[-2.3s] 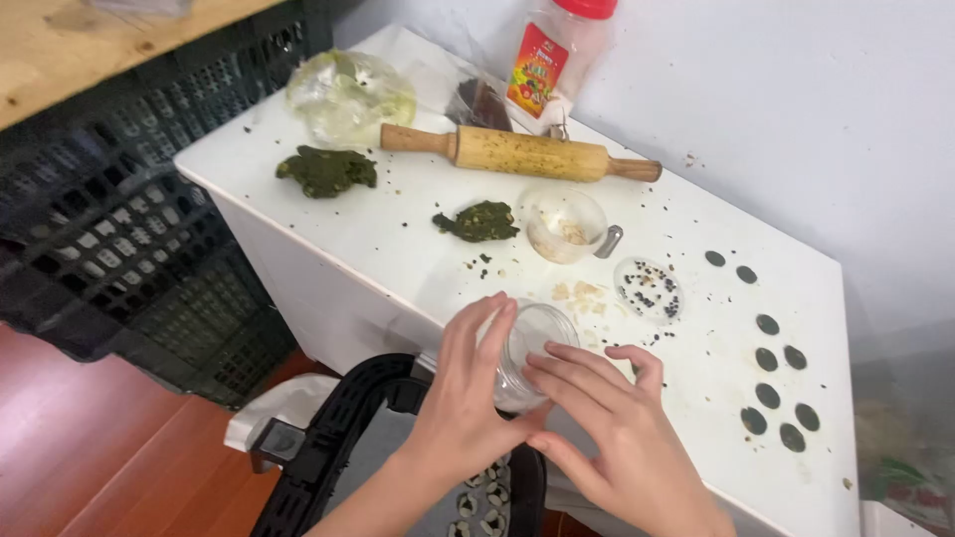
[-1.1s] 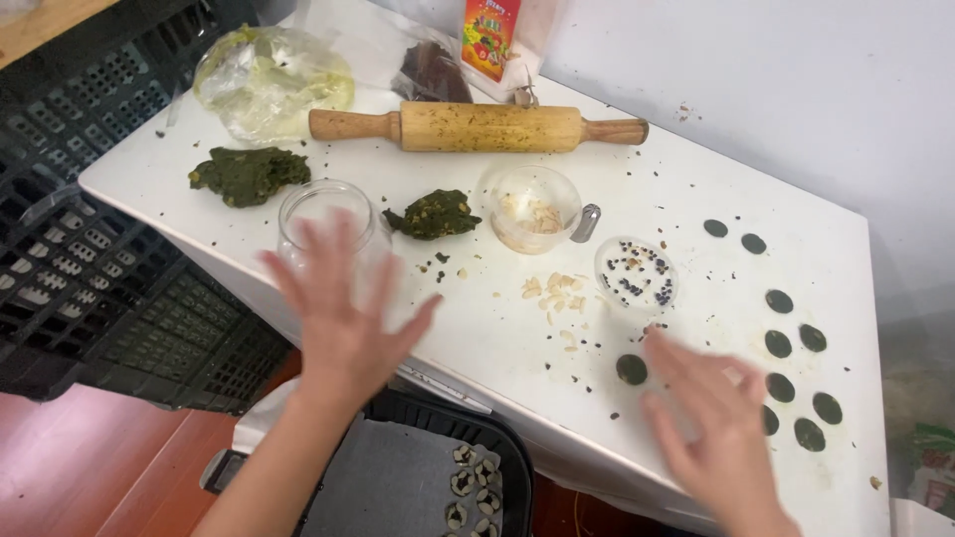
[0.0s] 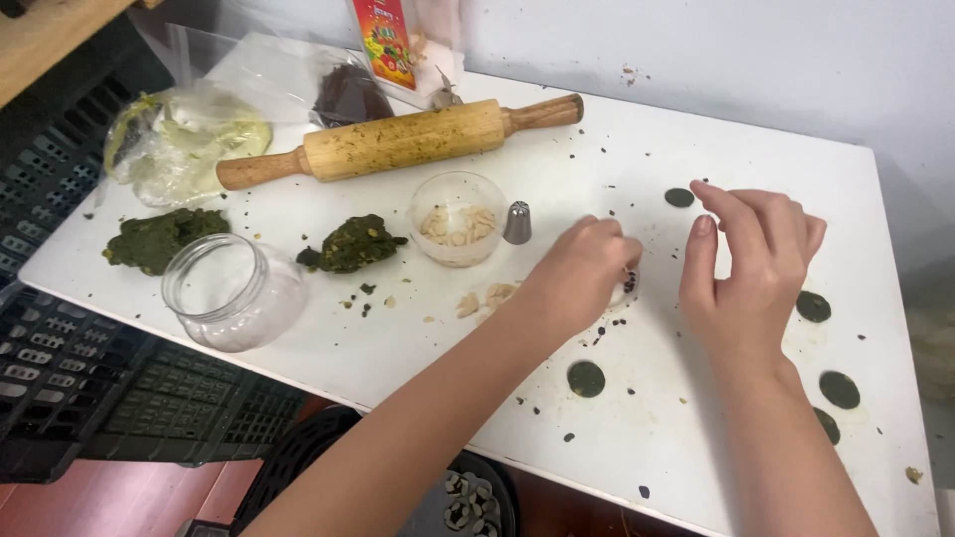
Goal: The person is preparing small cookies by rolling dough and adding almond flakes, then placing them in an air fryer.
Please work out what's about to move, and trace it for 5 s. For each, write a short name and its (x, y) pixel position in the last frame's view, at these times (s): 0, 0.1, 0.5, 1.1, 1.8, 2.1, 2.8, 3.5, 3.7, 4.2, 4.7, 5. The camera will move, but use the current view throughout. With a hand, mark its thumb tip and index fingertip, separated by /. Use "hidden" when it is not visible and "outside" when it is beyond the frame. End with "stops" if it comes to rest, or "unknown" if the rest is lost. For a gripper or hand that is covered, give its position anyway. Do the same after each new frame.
left hand: (615, 275)/(629, 275) (617, 281)/(625, 263) (636, 285)/(641, 282) (639, 296)/(647, 273) (637, 283)/(634, 267) (627, 273)/(621, 264) (600, 284)/(601, 289) (603, 359)/(606, 355) (589, 390)/(578, 382) (576, 379)/(583, 379) (558, 378)/(562, 370) (566, 387)/(567, 380)
right hand: (706, 221)/(693, 201) (707, 215)/(697, 199) (690, 216)/(679, 205) (691, 218)/(681, 207) (694, 215)/(681, 207) (693, 218)/(682, 208) (689, 218)/(672, 211) (686, 220)/(671, 214) stops

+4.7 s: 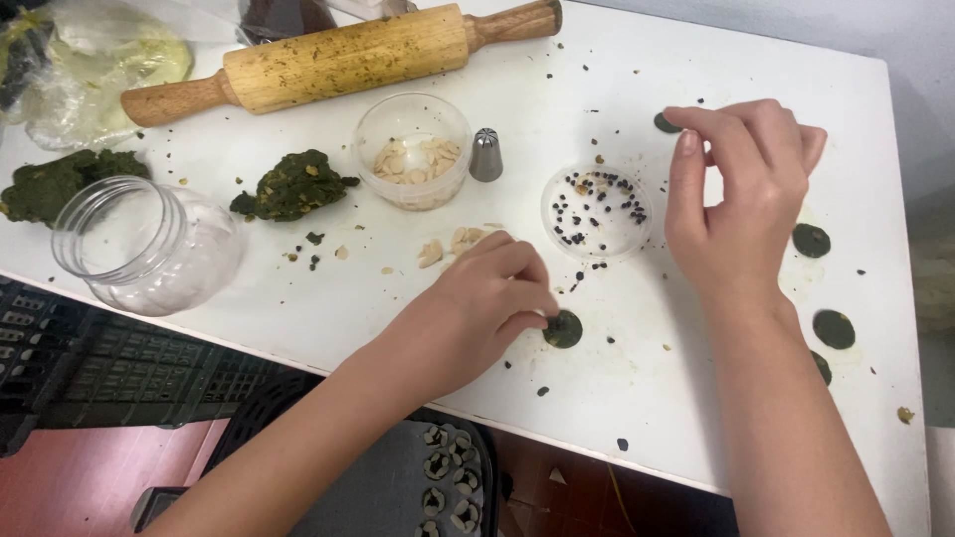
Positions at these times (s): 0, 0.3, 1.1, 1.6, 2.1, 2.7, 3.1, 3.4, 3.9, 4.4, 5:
pale almond flake: hidden hidden hidden hidden (438, 230) (518, 228) (516, 245) (514, 257) (512, 279) (529, 314) (536, 308)
left hand: (543, 324)/(548, 316) (552, 334)/(553, 326) (505, 286)/(517, 273) (415, 276)/(413, 241) (430, 238)/(427, 233) (510, 247)/(506, 231) (498, 261)/(494, 248) (505, 275)/(503, 269) (500, 288)/(500, 277) (504, 332)/(512, 322) (501, 329)/(520, 316)
right hand: (695, 135)/(671, 132) (691, 137)/(667, 134) (685, 143)/(660, 142) (689, 158)/(662, 146) (608, 176)/(592, 165) (541, 235)/(543, 220) (565, 315)/(561, 297) (556, 326)/(554, 309) (559, 324)/(545, 307) (586, 320)/(576, 301) (590, 314)/(581, 297)

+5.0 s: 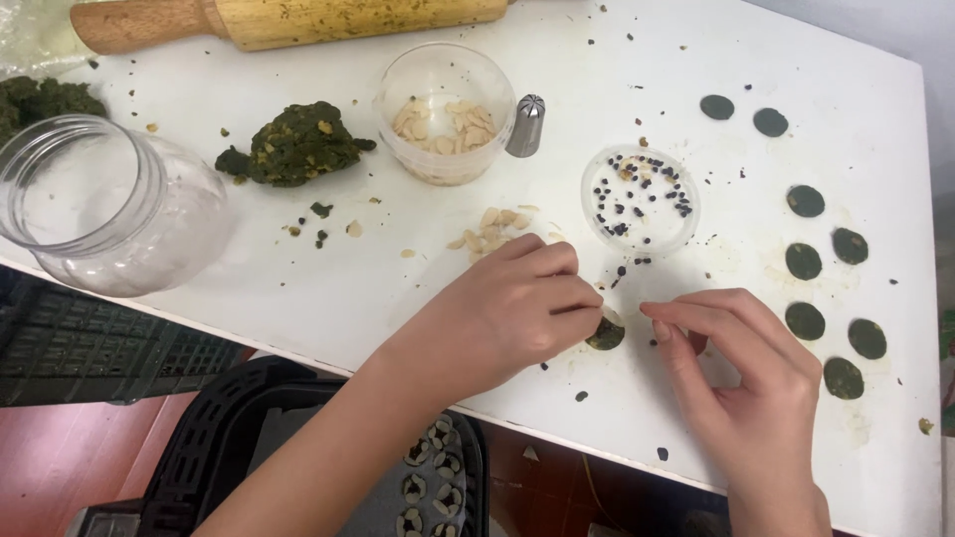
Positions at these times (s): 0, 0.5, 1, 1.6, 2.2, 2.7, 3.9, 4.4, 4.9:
left hand: (570, 337)/(594, 324) (575, 335)/(589, 327) (576, 340)/(593, 326) (574, 340)/(594, 328) (573, 323)/(597, 313) (482, 234)/(490, 214) (636, 372)/(636, 355) (572, 362)/(592, 344) (574, 361)/(594, 345)
right hand: (664, 323)/(655, 305) (662, 319)/(652, 302) (646, 338)/(631, 306) (651, 352)/(635, 316) (662, 352)/(646, 316) (669, 343)/(652, 313) (651, 355)/(659, 333) (651, 358)/(653, 342) (641, 357)/(645, 342)

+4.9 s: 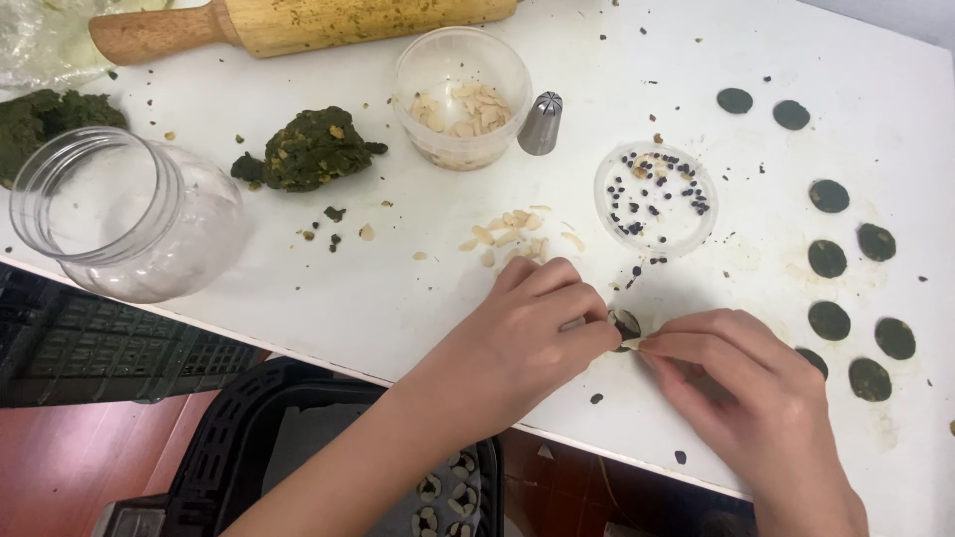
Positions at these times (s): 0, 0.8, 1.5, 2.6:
left hand: (583, 359)/(604, 344) (583, 361)/(599, 352) (583, 315)/(591, 270) (582, 313)/(584, 263)
right hand: (652, 354)/(656, 340) (648, 359)/(643, 340) (622, 361)/(633, 306) (640, 317)/(630, 300)

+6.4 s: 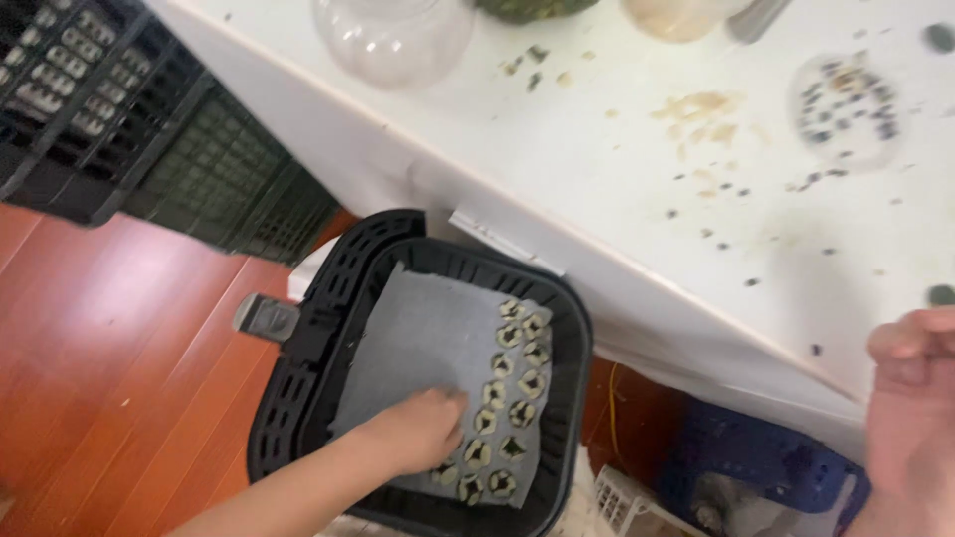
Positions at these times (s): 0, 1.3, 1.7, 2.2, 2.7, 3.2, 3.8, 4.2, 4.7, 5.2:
clear plastic jar: (392, 33) (392, 33) (392, 33) (392, 33) (398, 23) (469, 64) (456, 56) outside outside outside
green dough disc: hidden outside outside (594, 200) stops
left hand: (455, 431)/(456, 405) (441, 369)/(457, 343) (472, 357)/(491, 327) (500, 284)/(523, 246) (465, 86)/outside (498, 141)/outside (500, 124)/outside (441, 57)/outside (422, 53)/outside (579, 79)/outside
right hand: outside/(949, 348) outside outside (615, 221)/(610, 186) (591, 173)/(576, 103) (462, 167)/(502, 120) (486, 151)/(468, 53) (588, 238)/(587, 160) (572, 292)/(579, 196) outside

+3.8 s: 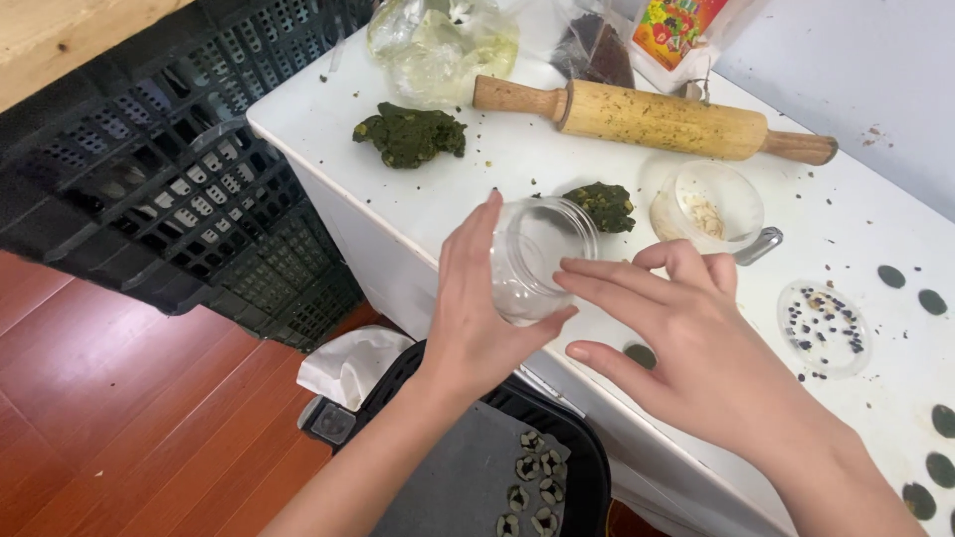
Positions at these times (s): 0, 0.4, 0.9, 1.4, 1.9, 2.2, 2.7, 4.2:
clear plastic jar: (540, 260) (483, 207) (462, 193) (472, 196) stops
black air fryer basket: (470, 465) (470, 465) (470, 465) (470, 465) (470, 465) (470, 465) (482, 489) (609, 514)
left hand: (567, 314)/(491, 199) (525, 252)/(415, 155) (508, 243)/(398, 132) (639, 305)/(695, 271) (591, 396)/(627, 369) (326, 392)/(323, 369) (311, 429)/(316, 446) (815, 338)/(812, 343)
right hand: (569, 356)/(561, 278) (629, 417)/(632, 351) (608, 460)/(621, 376) outside outside (951, 311)/(952, 288) outside (952, 307)/(951, 280)

